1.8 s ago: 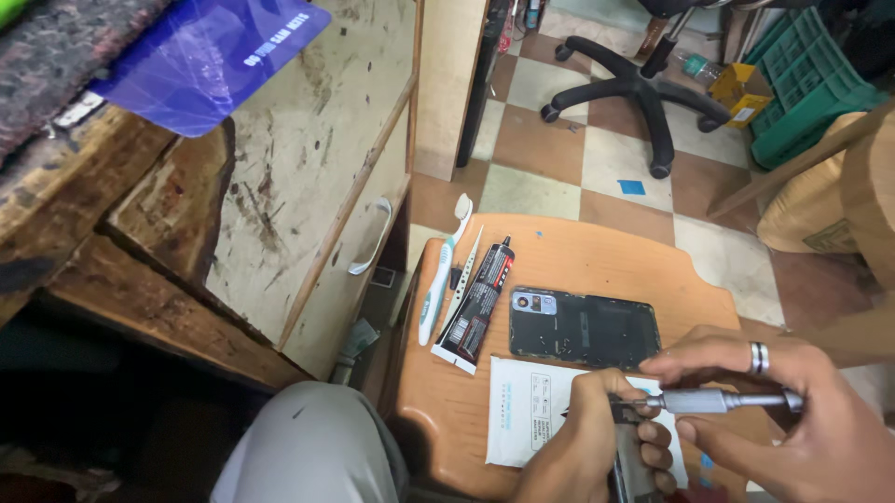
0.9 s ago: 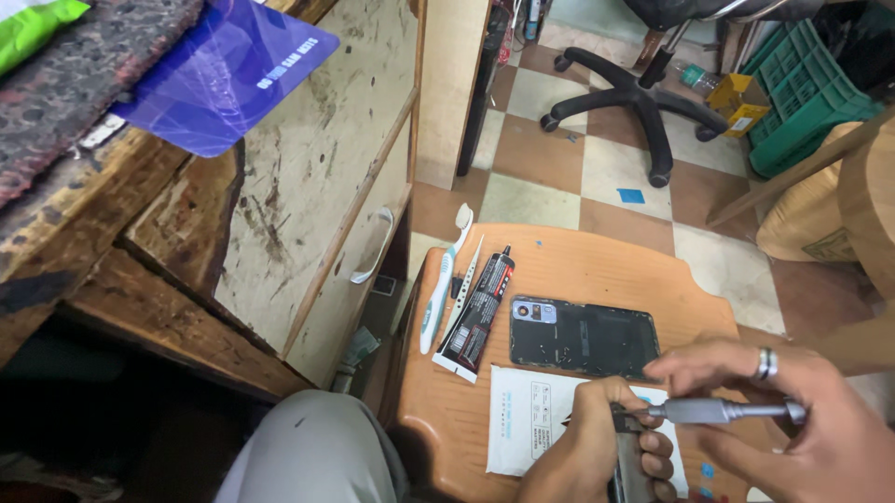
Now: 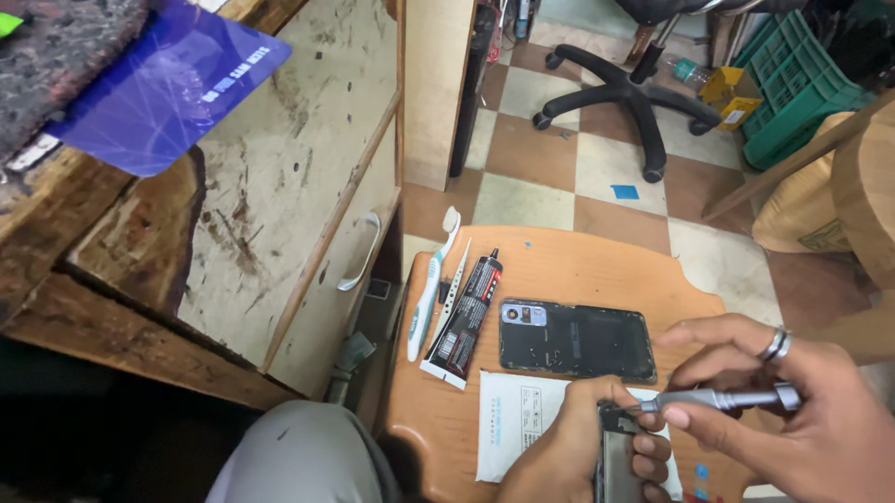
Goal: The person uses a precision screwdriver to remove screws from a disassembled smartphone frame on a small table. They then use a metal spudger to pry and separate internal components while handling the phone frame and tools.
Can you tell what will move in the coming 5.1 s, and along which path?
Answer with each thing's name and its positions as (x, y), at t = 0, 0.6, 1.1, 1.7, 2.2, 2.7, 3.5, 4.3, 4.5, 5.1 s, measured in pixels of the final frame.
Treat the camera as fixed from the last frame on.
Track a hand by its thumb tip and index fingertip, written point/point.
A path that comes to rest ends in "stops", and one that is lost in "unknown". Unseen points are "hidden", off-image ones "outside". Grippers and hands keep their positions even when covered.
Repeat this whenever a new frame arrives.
silver precision screwdriver: (710, 401) (771, 297) (819, 294) (746, 416) (708, 407) stops
disassembled smartphone frame: (620, 468) (612, 459) (614, 459) (585, 438) (590, 428) (586, 390) (723, 418) (692, 400) (693, 398) (687, 405)
left hand: (631, 400)/(638, 426) (627, 401)/(637, 421) (632, 395)/(635, 415) (577, 347)/(590, 371) (532, 311)/(579, 358) (499, 301)/(643, 303) (692, 402)/(744, 379) (682, 373)/(708, 336) (700, 379)/(720, 336) (684, 370)/(723, 355)
right hand: (684, 418)/(676, 343) (746, 306)/(725, 307) (727, 313)/(744, 299) (700, 445)/(728, 419) (687, 458)/(678, 458) (651, 457)/(641, 424) (773, 397)/(803, 337) (718, 406)/(745, 365) (717, 404)/(742, 363) (716, 394)/(741, 371)

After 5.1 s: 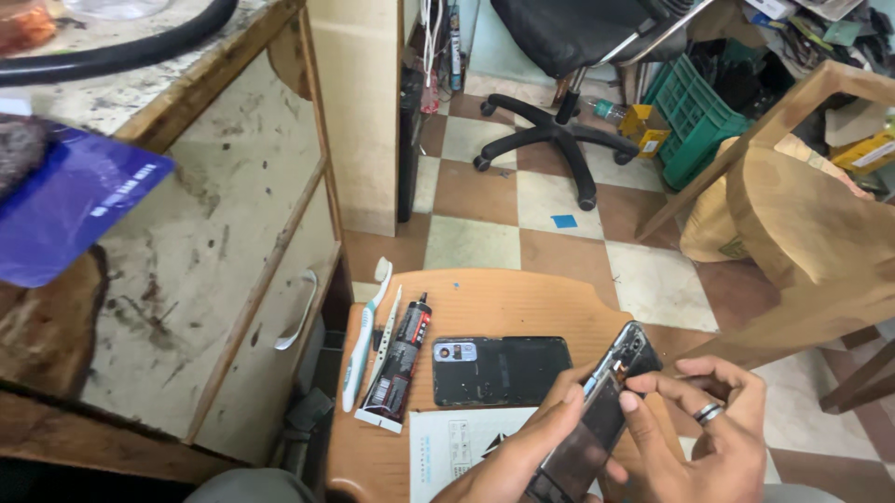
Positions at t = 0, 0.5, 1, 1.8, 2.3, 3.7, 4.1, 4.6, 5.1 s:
disassembled smartphone frame: (596, 416) (601, 407) (475, 373) (535, 423) hidden (513, 459) (476, 460) (505, 480) (502, 474)
metal tweezers: (385, 340) (385, 340) (385, 340) (385, 340) (385, 340) (564, 324) (586, 494) outside outside
left hand: (573, 386)/(619, 366) (533, 365)/(601, 358) (447, 344)/(464, 322) (561, 396)/(556, 376) (458, 416)/(459, 409) (497, 473)/(478, 390) (590, 494)/(588, 468) outside/(557, 436) outside/(544, 423)
right hand: (627, 402)/(643, 378) (654, 401)/(679, 373) (622, 445)/(634, 435) (581, 418)/(580, 403) (548, 398)/(535, 384) (613, 287)/(584, 269) (623, 472)/(605, 423) outside/(615, 484) outside

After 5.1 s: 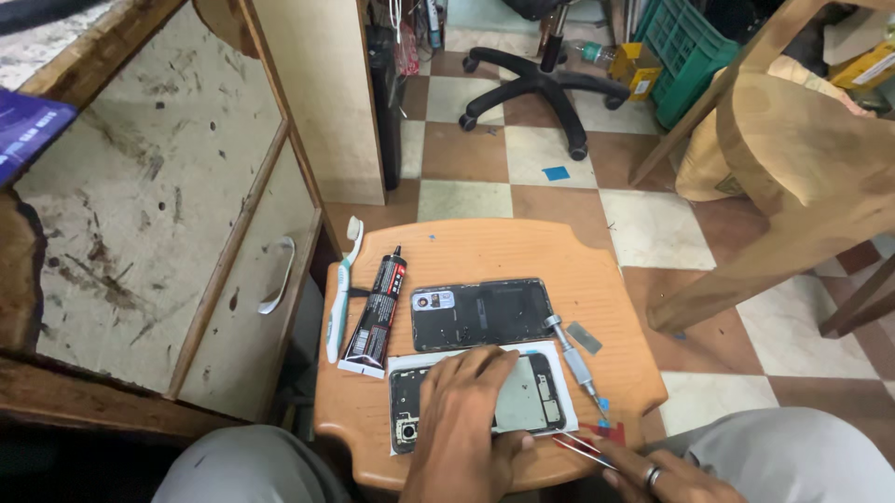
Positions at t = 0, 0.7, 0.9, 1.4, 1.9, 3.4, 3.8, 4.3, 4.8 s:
disassembled smartphone frame: (477, 402) (481, 403) (483, 403) (480, 405) (478, 406) (484, 378) (469, 374) stops
metal tweezers: (598, 456) (599, 460) (601, 458) (598, 458) (611, 456) (569, 424) (546, 447) (517, 464) (510, 436)
left hand: (525, 451)/(515, 351) (511, 446)/(509, 355) (513, 446)/(511, 355) (511, 450)/(512, 360) (505, 454)/(512, 359) (508, 368)/(469, 320) (477, 398)/(433, 327) (483, 423)/(492, 352) (486, 429)/(498, 343)
right hand: (615, 466)/(609, 433) (619, 466)/(602, 434) (622, 463)/(612, 436) (618, 470)/(607, 430) (642, 456)/(632, 434) (554, 428)/(556, 394) (552, 431)/(543, 394) (538, 449)/(529, 409) (528, 449)/(519, 407)

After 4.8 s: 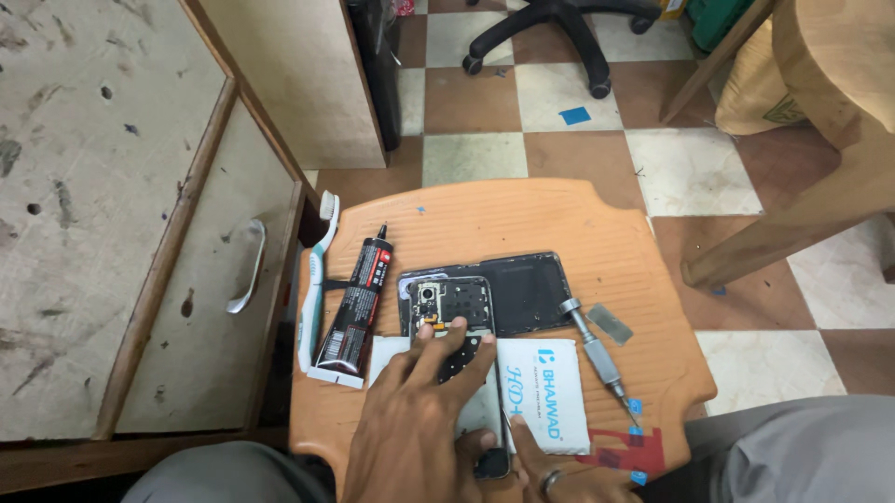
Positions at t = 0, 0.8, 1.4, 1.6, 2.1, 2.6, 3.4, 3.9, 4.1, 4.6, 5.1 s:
metal tweezers: (512, 442) (511, 404) (513, 418) (508, 405) (510, 411) (509, 423) (516, 440) (522, 430) (512, 424) (520, 439) (521, 448)
left hand: (480, 442)/(490, 340) (486, 442)/(477, 332) (491, 446)/(479, 326) (479, 444)/(475, 326) (499, 446)/(476, 328) (488, 457)/(477, 329) (482, 464)/(478, 331) (482, 453)/(483, 335) (486, 454)/(480, 330) (479, 458)/(477, 331) (477, 452)/(483, 332)
right hand: (536, 450)/(523, 403) (532, 443)/(523, 397) (529, 447)/(517, 404) (531, 445)/(517, 392) (524, 444)/(516, 395) (530, 457)/(518, 419) (532, 453)/(519, 421) (536, 442)/(524, 407) (538, 462)/(526, 420) stops

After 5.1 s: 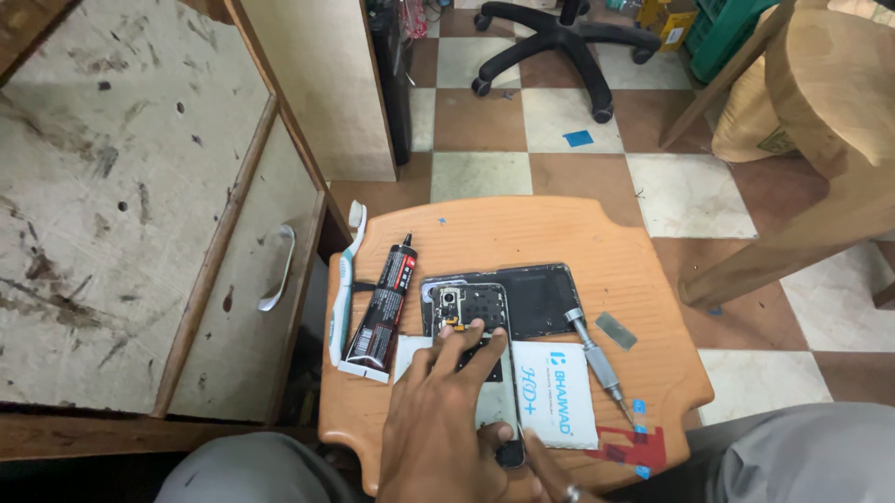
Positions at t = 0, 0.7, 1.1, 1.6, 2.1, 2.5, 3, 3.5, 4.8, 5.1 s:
metal tweezers: (527, 449) (523, 451) (522, 447) (520, 424) (522, 437) (520, 421) (526, 434) (522, 416) (525, 407) (522, 406)
right hand: (545, 461)/(536, 428) (544, 463)/(534, 430) (541, 458)/(531, 424) (540, 456)/(533, 419) (536, 450)/(529, 409) (538, 448)/(531, 413) (543, 440)/(526, 413) (545, 445)/(535, 406) (536, 431)/(534, 392) (538, 425)/(534, 390)

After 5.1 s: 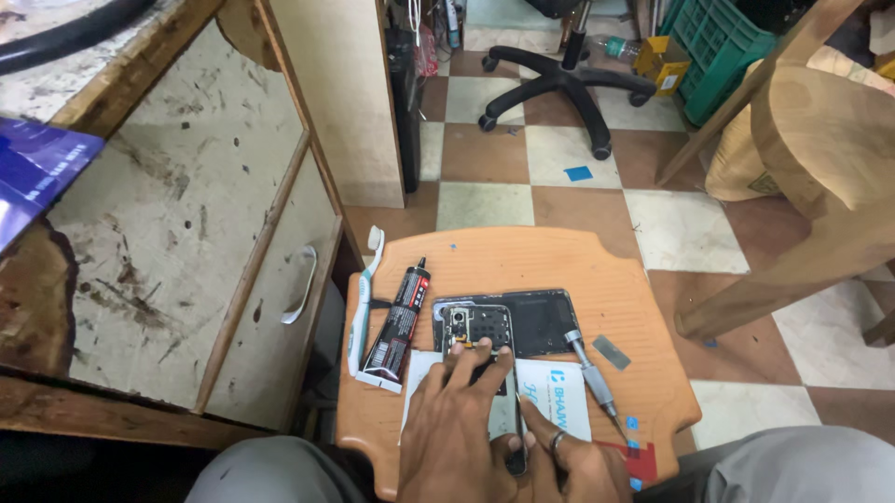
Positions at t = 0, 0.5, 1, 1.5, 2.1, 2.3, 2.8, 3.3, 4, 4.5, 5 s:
metal tweezers: (523, 422) (525, 432) (523, 422) (525, 435) (521, 429) (523, 419) (525, 427) (524, 425) (520, 421) (519, 419) (514, 397)
right hand: (537, 440)/(534, 407) (538, 443)/(529, 410) (535, 439)/(532, 406) (539, 445)/(528, 415) (540, 437)/(536, 415) (537, 433)/(536, 405) (540, 447)/(534, 414) (536, 439)/(535, 408) (534, 442)/(527, 405) (531, 437)/(528, 406) (527, 412)/(521, 381)

